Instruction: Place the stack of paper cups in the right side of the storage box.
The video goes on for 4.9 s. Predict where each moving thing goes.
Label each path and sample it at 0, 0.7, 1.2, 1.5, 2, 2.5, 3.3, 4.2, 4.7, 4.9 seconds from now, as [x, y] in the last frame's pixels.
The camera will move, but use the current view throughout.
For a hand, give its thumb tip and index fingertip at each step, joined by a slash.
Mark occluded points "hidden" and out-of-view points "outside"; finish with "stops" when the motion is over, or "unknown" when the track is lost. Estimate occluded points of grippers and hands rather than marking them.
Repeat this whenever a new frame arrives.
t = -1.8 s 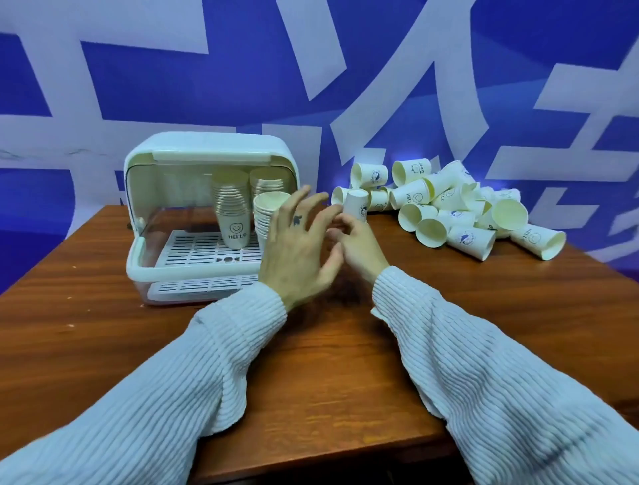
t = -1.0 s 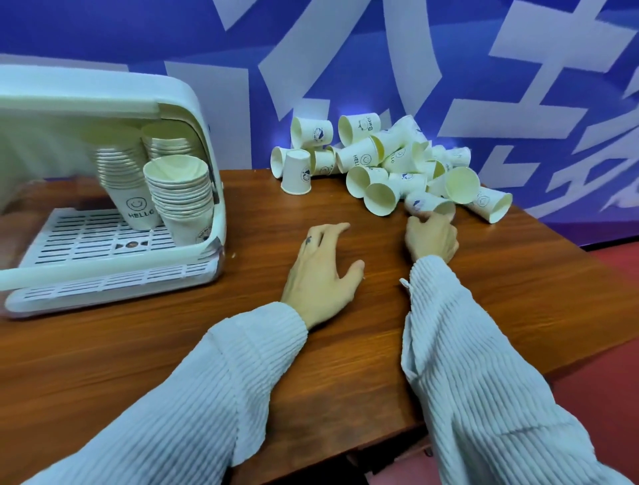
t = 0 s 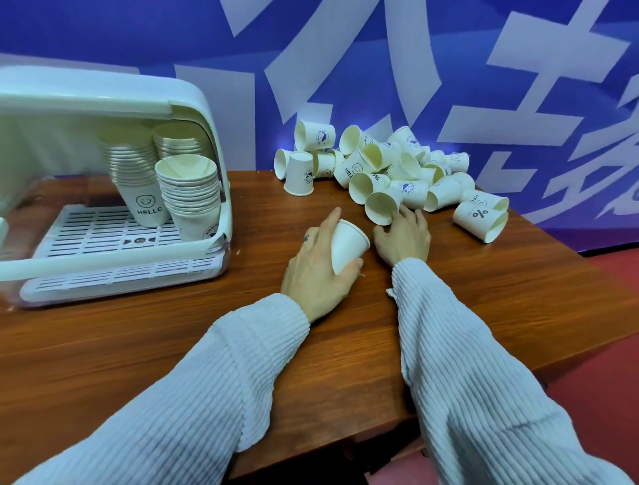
paper cup with blue logo: [347, 245] [314, 238] [66, 212] outside [62, 117] [137, 168] hidden hidden hidden hidden
paper cup with blue logo: [382, 206] [363, 222] [224, 133] [173, 150] hidden hidden hidden hidden hidden hidden
stack of white paper cups: [190, 196] [190, 196] [190, 196] [190, 196] [190, 196] [191, 199] [75, 172] [80, 186] stops
left hand: [359, 258]/[335, 207] [336, 235]/[297, 199] [190, 195]/[101, 149] [107, 200]/outside [178, 142]/[116, 93] [201, 209]/[162, 144] [85, 179]/[22, 142] [259, 214]/[264, 205] [452, 258]/[451, 218] [469, 281]/[474, 231]
right hand: [380, 228]/[391, 213] [388, 233]/[380, 218] [268, 130]/[266, 116] [208, 133]/[196, 121] [199, 164]/[186, 162] [228, 184]/[203, 163] [173, 228]/[156, 199] [265, 224]/[252, 221] [463, 248]/[457, 232] [477, 245]/[472, 226]

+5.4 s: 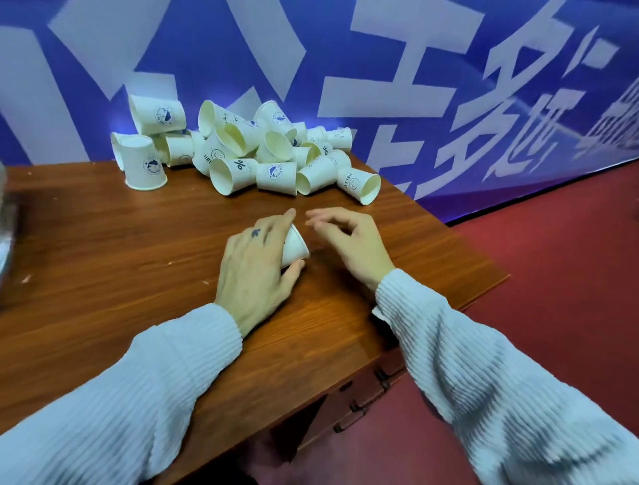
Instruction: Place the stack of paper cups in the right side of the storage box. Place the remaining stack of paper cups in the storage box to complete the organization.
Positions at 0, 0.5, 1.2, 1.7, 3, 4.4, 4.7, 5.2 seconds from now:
paper cup with percent sign: [294, 246] [289, 241] [95, 198] outside hidden hidden hidden hidden
HELLO smiley paper cup: [359, 184] [360, 180] [179, 190] outside hidden outside stops
paper cup with blue logo: [143, 162] [143, 162] [143, 162] [143, 162] [143, 162] [180, 256] [170, 251] outside
paper cup with percent sign: [234, 175] [234, 175] [234, 175] [234, 175] [234, 175] [225, 172] [231, 179] [9, 147]
left hand: [300, 262]/[288, 210] [301, 253]/[283, 204] [129, 204]/[60, 144] outside outside [124, 296]/[96, 228] [112, 284]/[69, 231] outside
right hand: [315, 224]/[306, 226] [355, 194]/[354, 185] [203, 199]/[186, 191] outside outside [195, 188]/[203, 172] [215, 192]/[232, 181] [13, 144]/[11, 127]

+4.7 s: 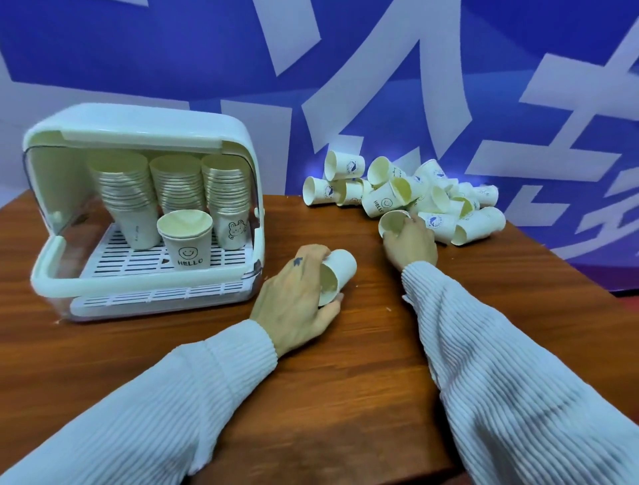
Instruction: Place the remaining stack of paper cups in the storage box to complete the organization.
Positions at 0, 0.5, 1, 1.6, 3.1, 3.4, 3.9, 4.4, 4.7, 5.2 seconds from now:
paper cup with blue logo: [334, 275] [214, 205] [96, 207] [202, 229] hidden hidden hidden hidden hidden hidden
paper cup with percent sign: [394, 223] [295, 195] [170, 228] hidden hidden hidden hidden hidden hidden hidden
HELLO smiley paper cup: [385, 198] [385, 198] [385, 198] [385, 198] [385, 198] [356, 245] [364, 266] [357, 259] [343, 249] [123, 203]
paper cup with blue logo: [438, 226] [438, 226] [438, 226] [438, 226] [438, 226] [438, 226] [437, 226] [411, 237] [399, 227] [193, 192]
left hand: [341, 296]/[325, 251] [226, 212]/[172, 167] [100, 210]/[34, 169] [216, 241]/[199, 204] [393, 292]/[388, 274] [369, 278]/[364, 225] [374, 277]/[362, 236] [374, 266]/[345, 229] [367, 266]/[325, 209] [116, 197]/[50, 167]
right hand: [393, 233]/[402, 226] [328, 191]/[338, 181] [210, 198]/[195, 189] [231, 223]/[208, 206] [392, 241]/[393, 234] [382, 245]/[378, 240] [427, 234]/[436, 222] [425, 245]/[417, 236] [418, 242]/[427, 235] [215, 200]/[205, 188]

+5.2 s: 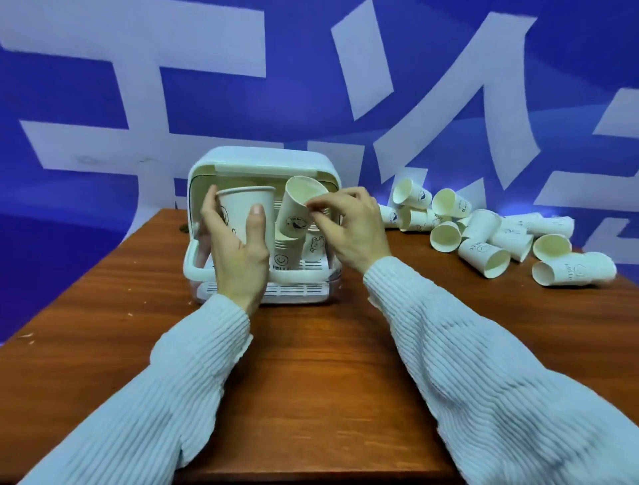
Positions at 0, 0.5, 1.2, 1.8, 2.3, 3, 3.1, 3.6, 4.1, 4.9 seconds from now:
HELLO smiley paper cup: [246, 215] [251, 197] [292, 227] hidden hidden hidden hidden hidden hidden hidden
paper cup with blue logo: [481, 226] [481, 226] [481, 226] [515, 275] [471, 284] [428, 251] [401, 234] [241, 210] [248, 196] [298, 221]
HELLO smiley paper cup: [484, 257] [484, 257] [484, 257] [484, 257] [484, 257] [441, 246] [430, 244] [291, 214] [287, 226] hidden
left hand: [257, 207]/[214, 187] [266, 200]/[225, 181] [311, 239]/[277, 219] [450, 298]/[445, 268] [454, 321]/[448, 260] [422, 261]/[393, 218] [398, 241]/[361, 202] [262, 209]/[215, 186] [270, 200]/[230, 177] [309, 231]/[291, 205]
right hand: [314, 213]/[307, 204] [290, 239]/[284, 226] [323, 255]/[318, 247] [496, 279]/[500, 262] [451, 288]/[461, 275] [454, 256]/[449, 245] [443, 245]/[443, 236] [311, 197]/[308, 192] [306, 221]/[297, 216] [320, 227]/[312, 216]

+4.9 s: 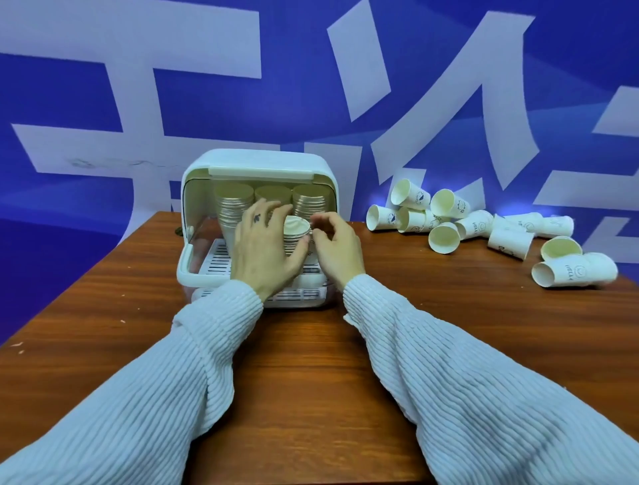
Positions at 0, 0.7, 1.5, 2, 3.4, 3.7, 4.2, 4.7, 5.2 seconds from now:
HELLO smiley paper cup: [562, 272] [562, 272] [562, 272] [539, 269] [357, 218] [253, 194] [231, 194] [278, 193] [285, 219]
white paper cup: [601, 268] [601, 268] [601, 265] [607, 271] [412, 224] [323, 194] [283, 220] hidden hidden
left hand: [306, 236]/[288, 209] [487, 286]/[484, 274] [569, 293]/[562, 252] [536, 287]/[519, 260] [375, 230]/[349, 209] [276, 205]/[241, 187] [252, 206]/[218, 187] [287, 212]/[263, 171] [277, 218]/[277, 231]
right hand: [318, 231]/[310, 220] [490, 279]/[480, 269] [611, 270]/[628, 261] [633, 282]/[633, 276] [437, 222]/[438, 220] [344, 205]/[342, 200] [291, 229]/[281, 225] [297, 235]/[291, 230] [304, 239]/[302, 227]

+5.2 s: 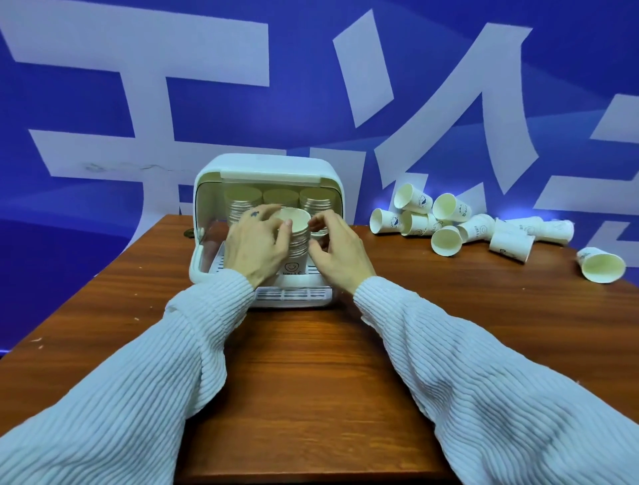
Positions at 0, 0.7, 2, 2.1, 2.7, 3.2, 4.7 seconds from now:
paper cup with black print: [600, 265] [600, 265] [589, 256] [561, 260] [508, 260] [485, 250] [239, 190]
paper cup with Bear print: [511, 244] [511, 244] [511, 244] [511, 244] [511, 244] [515, 251] [282, 218]
left hand: [286, 220]/[284, 232] [436, 252]/[435, 235] [567, 294]/[554, 265] [557, 293]/[537, 248] [526, 273]/[488, 249] [504, 248]/[463, 234] [259, 190]/[227, 172]
right hand: [312, 240]/[309, 228] [430, 258]/[423, 247] [610, 265]/[597, 259] [585, 263]/[577, 264] [520, 257]/[516, 255] [539, 253]/[532, 248] [279, 246]/[274, 226]

